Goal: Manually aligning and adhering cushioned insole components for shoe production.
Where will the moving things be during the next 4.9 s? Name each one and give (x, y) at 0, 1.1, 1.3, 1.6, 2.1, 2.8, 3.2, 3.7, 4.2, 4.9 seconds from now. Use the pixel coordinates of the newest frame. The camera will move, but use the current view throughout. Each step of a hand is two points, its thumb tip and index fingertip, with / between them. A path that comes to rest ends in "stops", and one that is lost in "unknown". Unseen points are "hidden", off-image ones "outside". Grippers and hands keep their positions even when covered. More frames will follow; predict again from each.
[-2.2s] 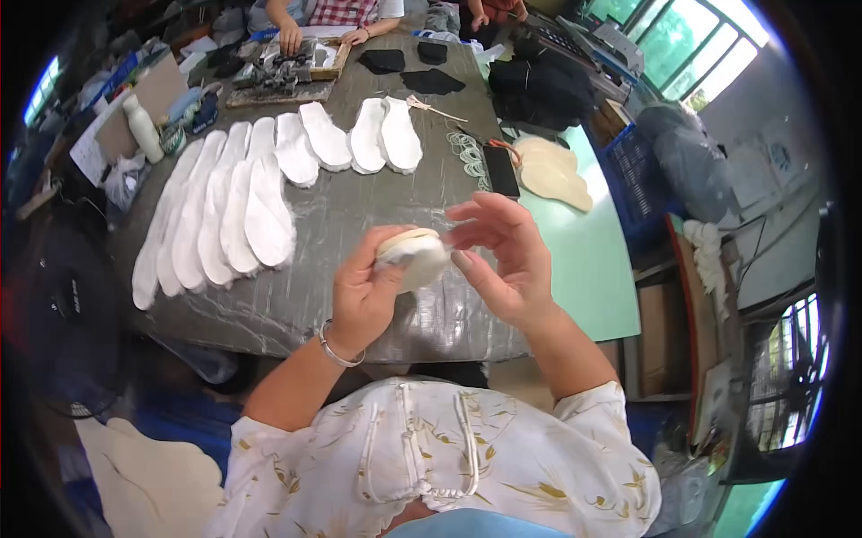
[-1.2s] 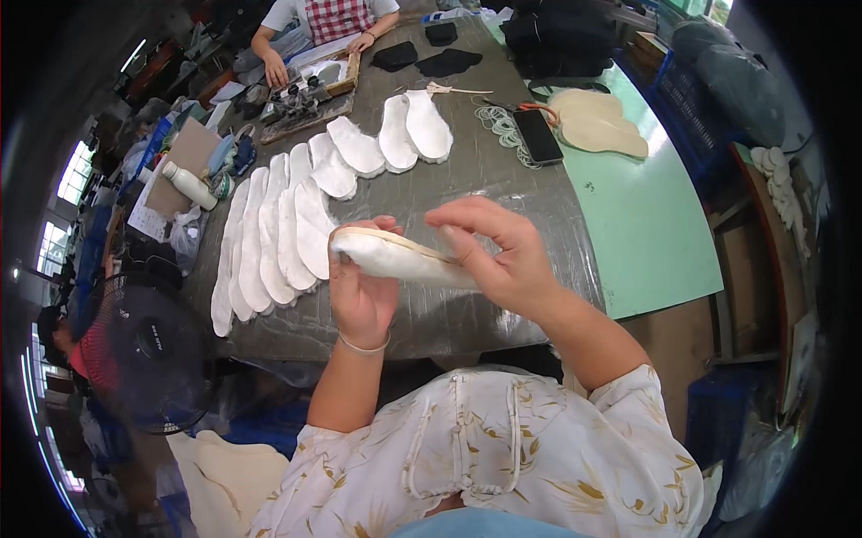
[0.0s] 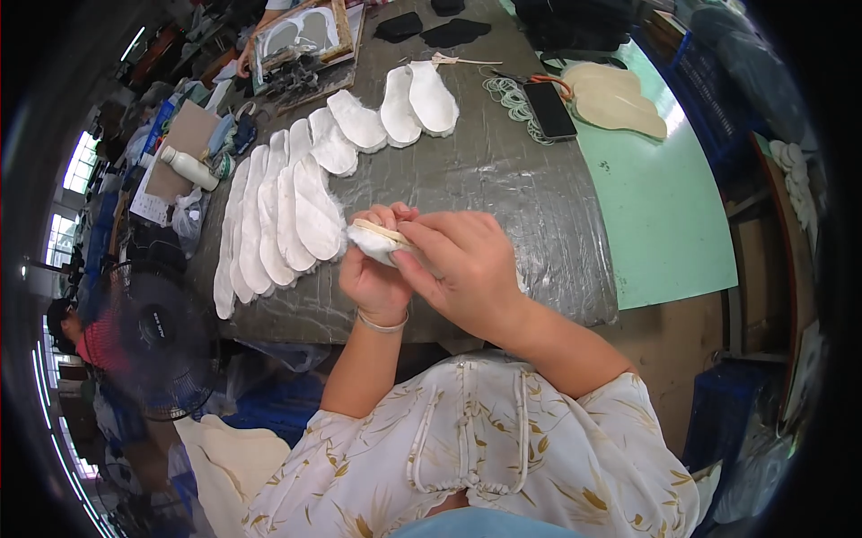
assembled fleece and foam insole: (384, 243) (451, 241) (441, 239) (424, 238) (460, 250) (463, 251) (465, 251) (472, 224) (511, 211) (515, 203)
left hand: (352, 240)/(375, 232) (383, 189)/(387, 168) (367, 184)/(376, 180) (361, 192)/(360, 193) (426, 253)/(418, 218) (440, 270)/(428, 232) (466, 282)/(471, 245) (465, 259)/(468, 221) (472, 205)/(473, 203) (468, 186)/(480, 193)
right hand: (405, 259)/(410, 230) (483, 241)/(466, 240) (485, 221)/(472, 214) (461, 309)/(466, 237) (465, 268)/(462, 225) (490, 249)/(497, 214) (496, 281)/(491, 238) (546, 198)/(531, 193) (556, 191)/(541, 167) (511, 241)/(520, 192)

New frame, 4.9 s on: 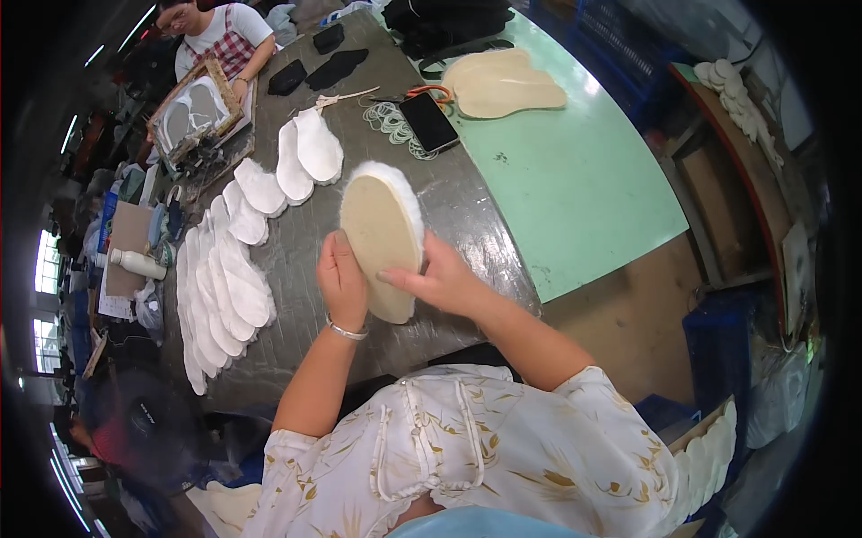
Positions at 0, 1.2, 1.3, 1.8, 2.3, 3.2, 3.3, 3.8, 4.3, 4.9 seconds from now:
assembled fleece and foam insole: (381, 242) (501, 106) stops
white fleece insole layer: (245, 282) (245, 282) (245, 282) (243, 278) (233, 281) (199, 221) (195, 216) (152, 206) (318, 301) (337, 295)
left hand: (339, 238)/(358, 238) (342, 315)/(339, 305) (325, 320)/(320, 312) (285, 352)/(277, 345) (245, 322)/(229, 318) (268, 331)/(268, 331) (266, 331)/(269, 331) (270, 331)/(265, 326) (221, 373)/(237, 347) (224, 530)/outside
right hand: (386, 280)/(392, 225) (481, 91)/(474, 79) (421, 132)/(414, 122) (278, 317)/(278, 311) (231, 276)/(240, 272) (170, 192)/(177, 183) (164, 184)/(171, 176) (138, 204)/(139, 198) (393, 278)/(381, 278) (416, 283)/(423, 289)

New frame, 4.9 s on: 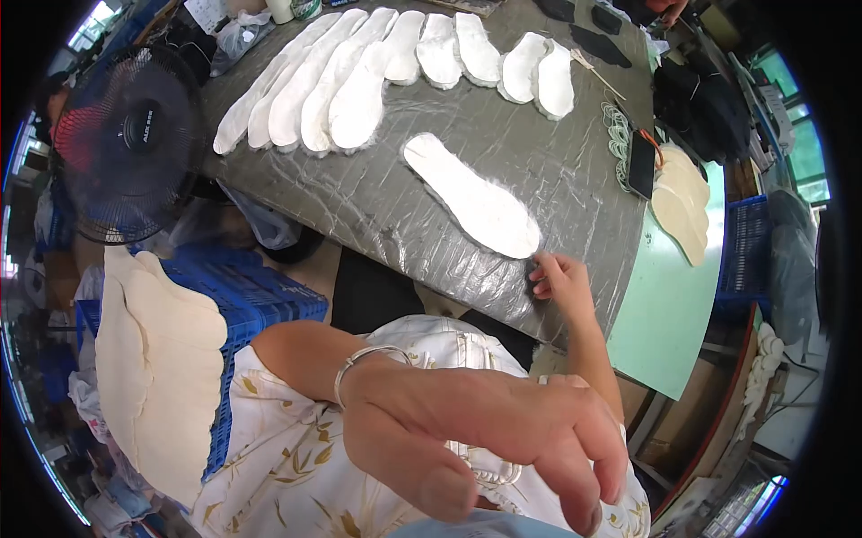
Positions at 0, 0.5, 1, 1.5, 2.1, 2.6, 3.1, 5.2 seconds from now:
white fleece insole layer: (471, 198) (478, 203) (517, 252) (501, 254) stops
beige foam insole layer: hidden hidden hidden (112, 359) (117, 342) (43, 312) hidden (536, 251)
left hand: (363, 514)/(574, 526) (321, 502)/outside (382, 302)/(513, 261) (257, 326)/(245, 321) (102, 342)/(103, 341) unknown
right hand: (542, 256)/(534, 263) (543, 252)/(539, 260) (564, 257)/(571, 267) (576, 221)/(576, 219) (539, 218)/(537, 205) (527, 214)/(526, 198) (544, 172)/(561, 108) (579, 254)/(576, 263)

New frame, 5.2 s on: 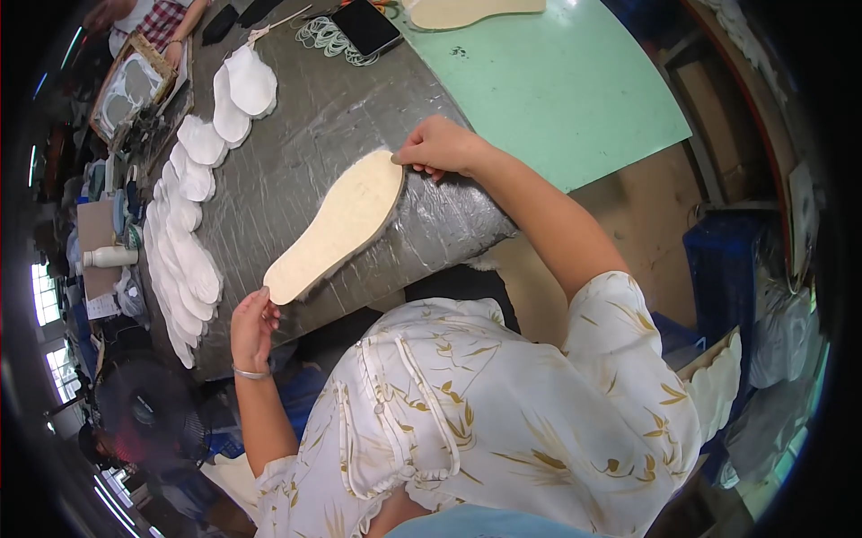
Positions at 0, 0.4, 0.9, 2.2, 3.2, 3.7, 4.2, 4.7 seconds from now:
beige foam insole layer: (338, 225) (339, 224) (338, 224) (309, 252) (291, 274) (299, 271) (308, 261) (318, 249)
left hand: (262, 289)/(268, 297) (264, 289)/(269, 297) (264, 288)/(270, 295) (273, 272)/(282, 285) (300, 270)/(309, 266) (300, 269)/(307, 266) (295, 277)/(286, 269) (284, 288)/(275, 267)
right hand: (398, 161)/(411, 166) (399, 162)/(411, 165) (397, 161)/(410, 164) (350, 250)/(327, 226) (321, 262)/(295, 233) (323, 260)/(302, 239) (332, 263)/(297, 232) (377, 246)/(356, 212)

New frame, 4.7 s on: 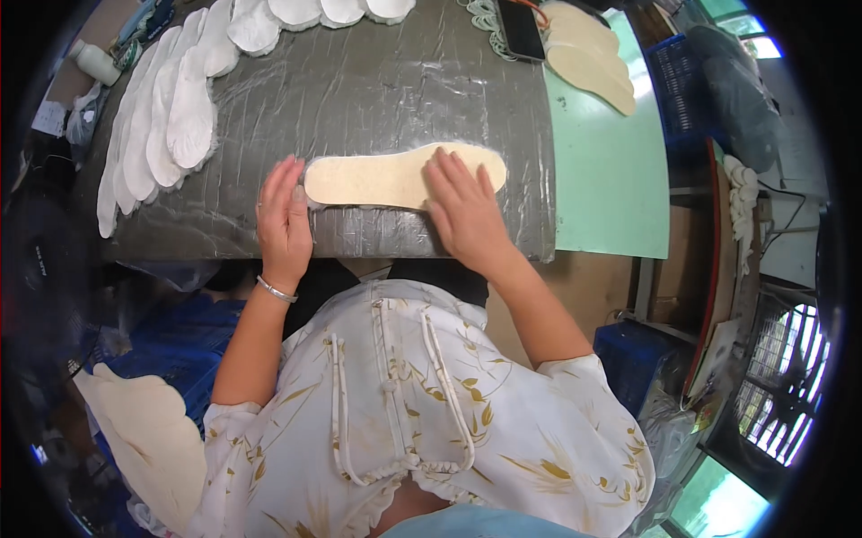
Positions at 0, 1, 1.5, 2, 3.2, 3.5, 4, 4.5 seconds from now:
white fleece insole layer: (401, 207) (429, 156) (443, 149) (437, 127) (369, 167) (385, 182) (385, 193) (378, 192)
beige foam insole layer: (404, 178) (426, 186) (431, 188) (420, 97) (385, 134) (394, 151) (387, 166) (380, 164)
left hand: (306, 196)/(309, 167) (375, 203)/(369, 152) (389, 218)/(382, 153) (397, 142)/(410, 111) (306, 162)/(318, 141) (310, 172)/(323, 158) (288, 180)/(285, 180) (288, 178)/(288, 164)
right hand: (429, 208)/(431, 166) (504, 193)/(508, 150) (505, 186)/(510, 150) (493, 111)/(495, 73) (423, 162)/(416, 142) (461, 181)/(457, 154) (497, 177)/(495, 158) (482, 171)/(482, 154)

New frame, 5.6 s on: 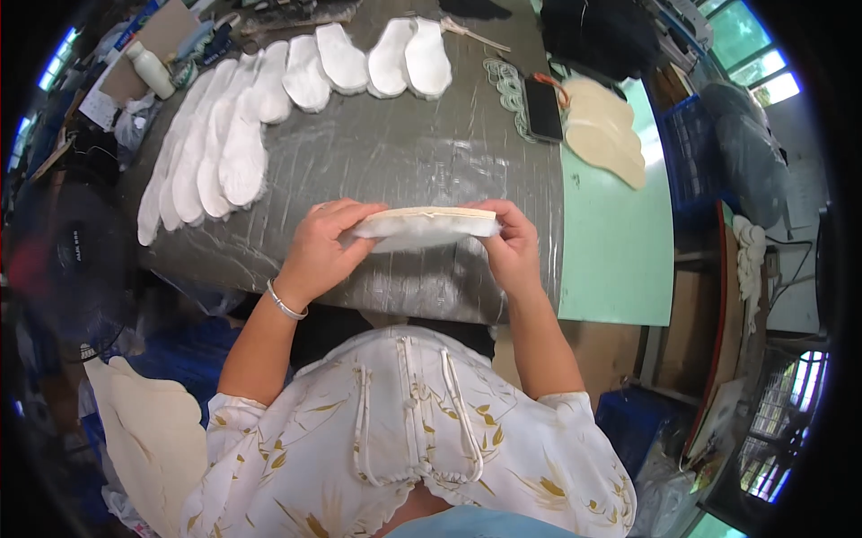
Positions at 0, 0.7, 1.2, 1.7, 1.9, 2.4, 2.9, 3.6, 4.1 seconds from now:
white fleece insole layer: (426, 230) (405, 263) (402, 266) (388, 267) (384, 266) (376, 267) (381, 264) (369, 211) (386, 210)
beige foam insole layer: (426, 213) (404, 252) (400, 254) (386, 257) (381, 257) (374, 258) (376, 247) (388, 220) (373, 204)
left hand: (375, 244)/(383, 210) (378, 265)/(395, 245) (357, 270)/(361, 256) (366, 269)/(368, 257) (360, 276)/(358, 254) (356, 272)/(358, 252) (347, 271)/(347, 238) (377, 238)/(377, 177) (395, 227)/(363, 153)
right hand: (476, 226)/(470, 208) (453, 259)/(446, 248) (472, 257)/(464, 246) (415, 258)/(412, 246) (416, 257)/(414, 250) (395, 264)/(388, 250) (402, 253)/(400, 247) (388, 198)/(381, 194) (392, 172)/(392, 131)

